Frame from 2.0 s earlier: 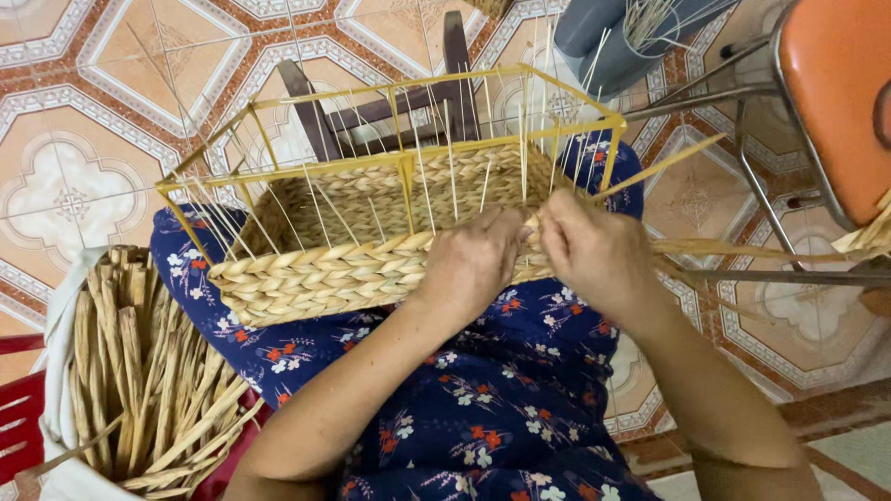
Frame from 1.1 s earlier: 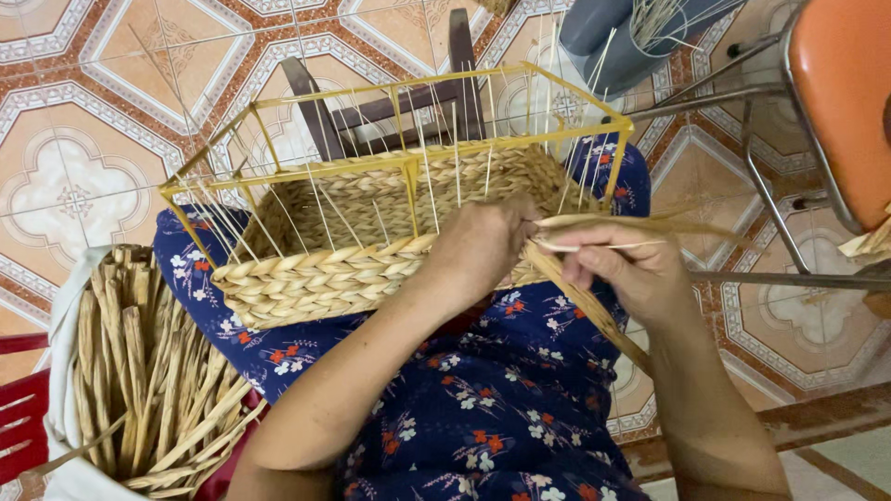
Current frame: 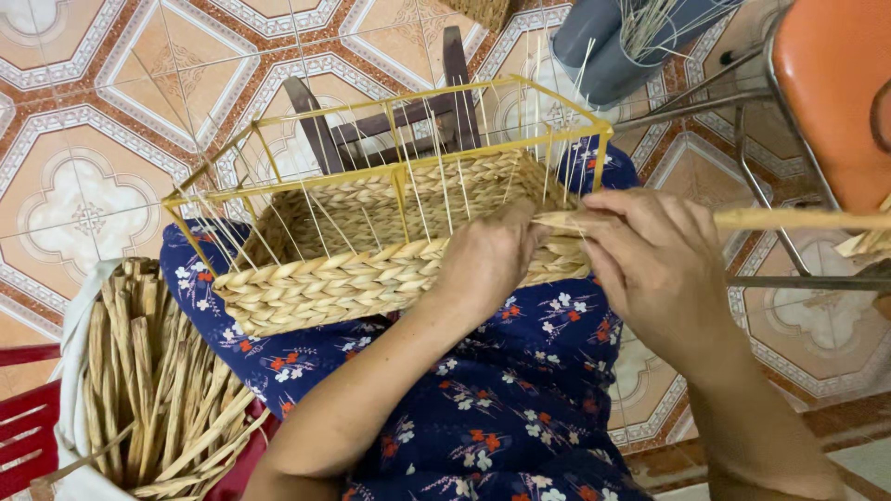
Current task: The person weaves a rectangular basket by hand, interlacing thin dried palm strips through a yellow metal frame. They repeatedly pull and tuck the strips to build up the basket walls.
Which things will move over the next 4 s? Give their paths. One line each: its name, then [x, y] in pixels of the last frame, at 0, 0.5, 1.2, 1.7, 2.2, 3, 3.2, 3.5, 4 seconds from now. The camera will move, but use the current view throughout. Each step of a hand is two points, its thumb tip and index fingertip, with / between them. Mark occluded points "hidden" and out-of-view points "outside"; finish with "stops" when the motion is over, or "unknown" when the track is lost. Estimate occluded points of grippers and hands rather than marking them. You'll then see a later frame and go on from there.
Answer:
long dried palm weaving strips: [613, 223] [598, 189] [580, 234] [603, 231] [615, 198] [602, 241] [597, 241] [605, 230] [608, 217]
left hand: [543, 226]/[528, 222] [533, 216]/[525, 215] [519, 205]/[526, 186] [549, 220]/[559, 217] [554, 215]/[538, 217] [563, 215]/[583, 203] [549, 203]/[548, 194] [562, 215]/[563, 198] [572, 227]/[572, 219]
right hand: [586, 247]/[584, 228] [568, 218]/[561, 215] [614, 220]/[644, 207] [601, 271]/[594, 249] [581, 222]/[576, 193] [598, 232]/[614, 211] [603, 217]/[612, 210] [595, 280]/[611, 247] [627, 199]/[629, 198]

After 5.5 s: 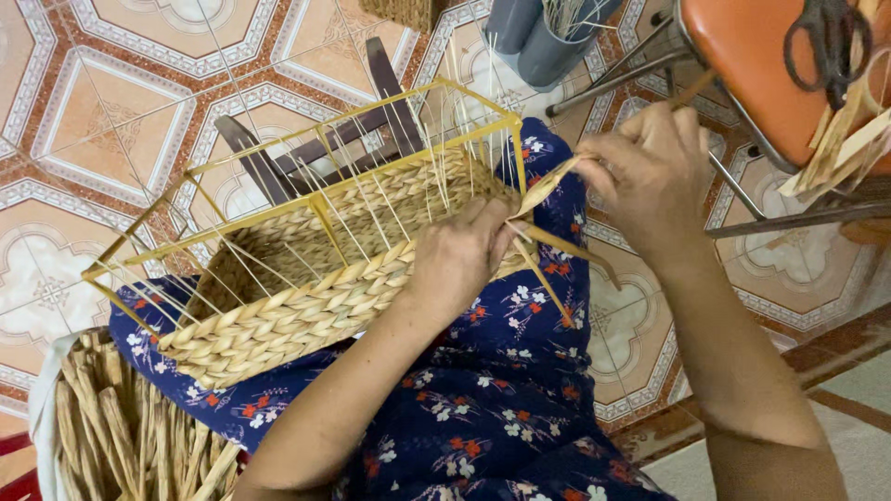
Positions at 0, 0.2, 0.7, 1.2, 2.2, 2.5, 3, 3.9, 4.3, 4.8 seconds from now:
woven basket with yellow metal frame: [320, 234] [325, 233] [325, 232] [325, 229] [323, 231] [326, 232] [333, 227] [463, 244] [417, 301] [446, 320]
long dried palm weaving strips: [550, 195] [530, 172] [513, 141] [545, 190] [561, 215] [558, 205] [585, 165] [556, 323] [436, 398] [493, 405]
left hand: [519, 226]/[505, 215] [531, 234]/[506, 231] [514, 196]/[511, 187] [513, 189]/[516, 188] [518, 199]/[525, 181] [515, 211]/[524, 182] [536, 180]/[526, 150] [411, 355]/[410, 336] [317, 447]/[293, 411] [352, 431]/[338, 428]
right hand: [573, 169]/[585, 154] [535, 172]/[533, 148] [534, 162]/[522, 130] [591, 161]/[593, 161] [613, 205]/[587, 215] [559, 242]/[551, 212] [537, 160]/[528, 154] [641, 228]/[636, 169] [541, 328]/[561, 274] [459, 402]/[432, 386]

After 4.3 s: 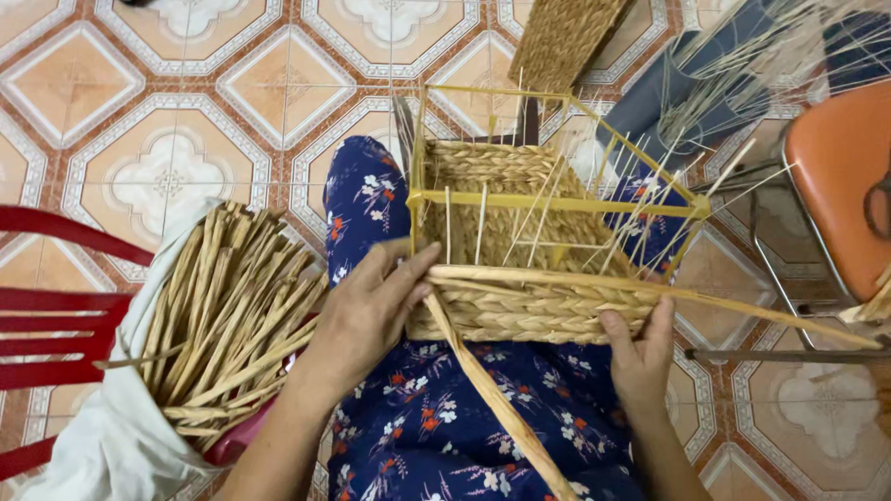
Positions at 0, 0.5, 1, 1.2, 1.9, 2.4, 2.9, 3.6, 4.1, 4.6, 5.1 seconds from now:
woven basket with yellow metal frame: [536, 230] [565, 241] [557, 245] [551, 241] [540, 237] [522, 225] [523, 228] [530, 225] [529, 223] [529, 229] [543, 229]
long dried palm weaving strips: [543, 285] [571, 326] [569, 301] [558, 284] [520, 284] [492, 298] [558, 290] [522, 294] [536, 296] [540, 294] [572, 296]
left hand: [429, 292]/[433, 249] [457, 294]/[452, 283] [461, 301]/[464, 282] [456, 287]/[452, 275] [452, 286]/[453, 271] [447, 262]/[455, 255] [481, 283]/[479, 269] [473, 262]/[471, 253] [459, 262]/[466, 235] [477, 267]/[478, 257] [487, 260]/[489, 258]
right hand: [608, 311]/[640, 276] [530, 328]/[519, 301] [491, 301]/[488, 275] [502, 289]/[484, 255] [484, 315]/[488, 298] [499, 308]/[504, 284] [545, 297]/[535, 268] [517, 310]/[526, 271] [550, 298]/[577, 276] [500, 318]/[520, 305] [502, 320]/[515, 301]

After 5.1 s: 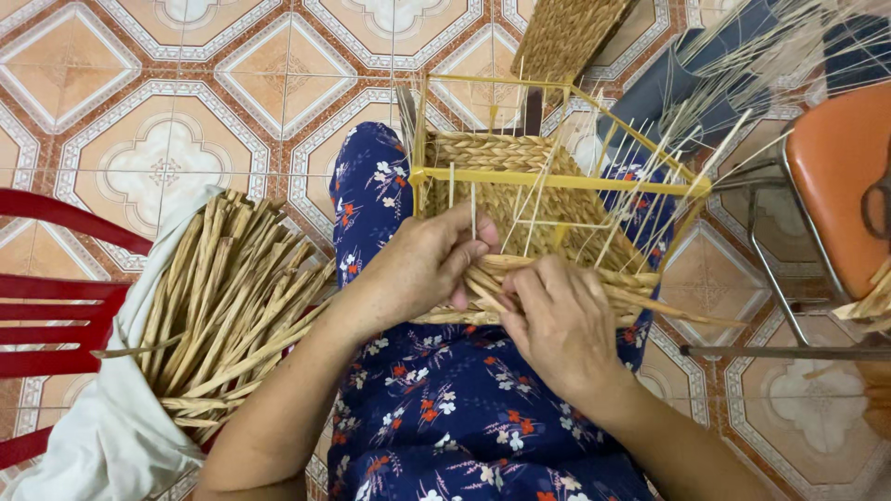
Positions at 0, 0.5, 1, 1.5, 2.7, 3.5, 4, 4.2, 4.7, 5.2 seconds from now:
long dried palm weaving strips: [571, 283] [583, 287] [586, 254] [611, 262] [573, 286] [614, 313] [571, 286] [573, 293] [576, 307] [559, 249]
left hand: [488, 246]/[489, 245] [492, 261]/[500, 266] [496, 263]/[475, 261] [494, 272]/[492, 256] [513, 266]/[510, 240] [516, 268]/[511, 250] [526, 268]/[531, 260] [537, 266]/[542, 259] [534, 292]/[536, 254] [537, 315]/[517, 310]
right hand: [501, 307]/[514, 288] [496, 313]/[500, 299] [522, 312]/[519, 297] [524, 268]/[528, 259] [530, 334]/[548, 309] [544, 270]/[544, 249] [582, 297]/[603, 266] [582, 293]/[603, 282] [587, 341]/[599, 320] [549, 294]/[536, 266]

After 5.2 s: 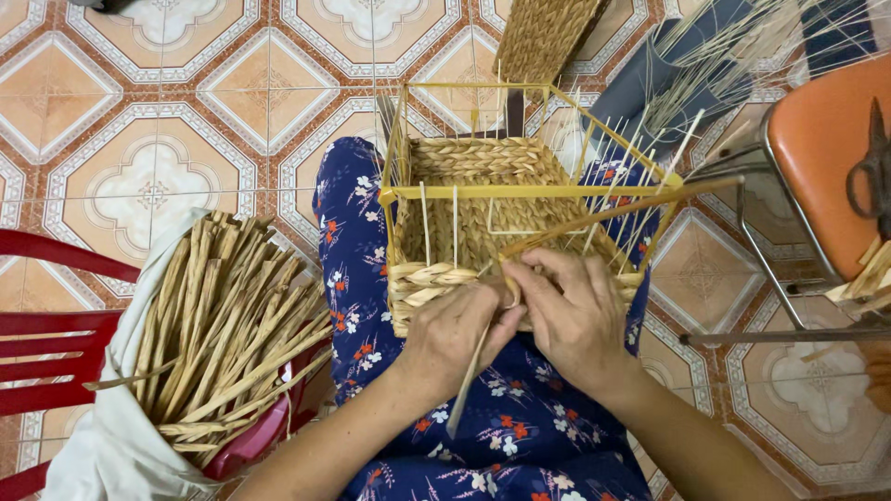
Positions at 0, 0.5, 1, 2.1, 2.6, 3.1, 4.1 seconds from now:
woven basket with yellow metal frame: [515, 223] [515, 223] [520, 217] [518, 208] [510, 212] [506, 205] [502, 213]
long dried palm weaving strips: [536, 244] [540, 290] [564, 279] [601, 288] [640, 297] [622, 293] [593, 294]
left hand: [520, 310]/[499, 307] [525, 272]/[517, 269] [526, 265]/[524, 254] [514, 306]/[547, 267] [553, 275]/[545, 259] [534, 275]/[541, 252] [551, 284]/[561, 258]
right hand: [531, 289]/[515, 261] [548, 253]/[543, 231] [618, 234]/[605, 208] [596, 348]/[605, 312] [580, 274]/[573, 238] [560, 277]/[560, 248] [612, 296]/[621, 279]

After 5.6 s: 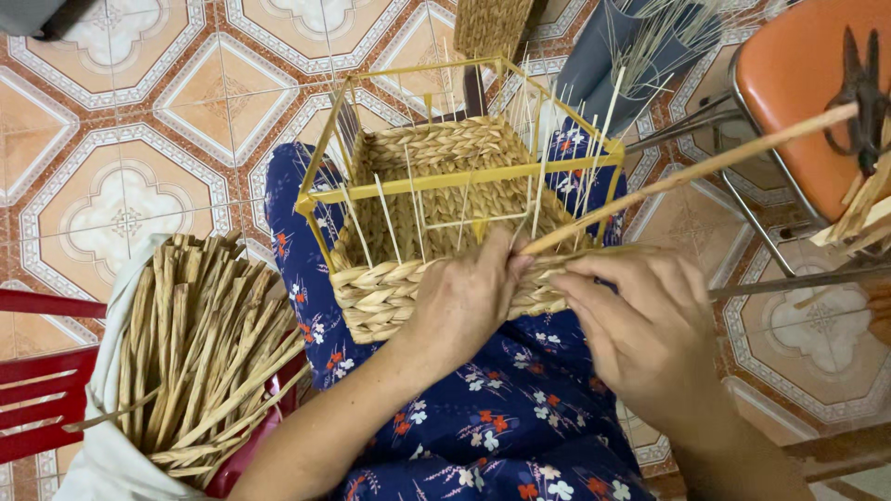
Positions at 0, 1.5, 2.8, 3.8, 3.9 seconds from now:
long dried palm weaving strips: [606, 223] [610, 246] [609, 263] [646, 288] [641, 267]
left hand: [530, 260]/[515, 254] [559, 254]/[543, 252] [543, 259]/[530, 247] [560, 265]/[560, 248] [557, 260]/[557, 246]
right hand: [572, 295]/[566, 271] [627, 296]/[625, 271] [651, 257]/[661, 235] [597, 248]/[591, 224] [601, 236]/[599, 223]

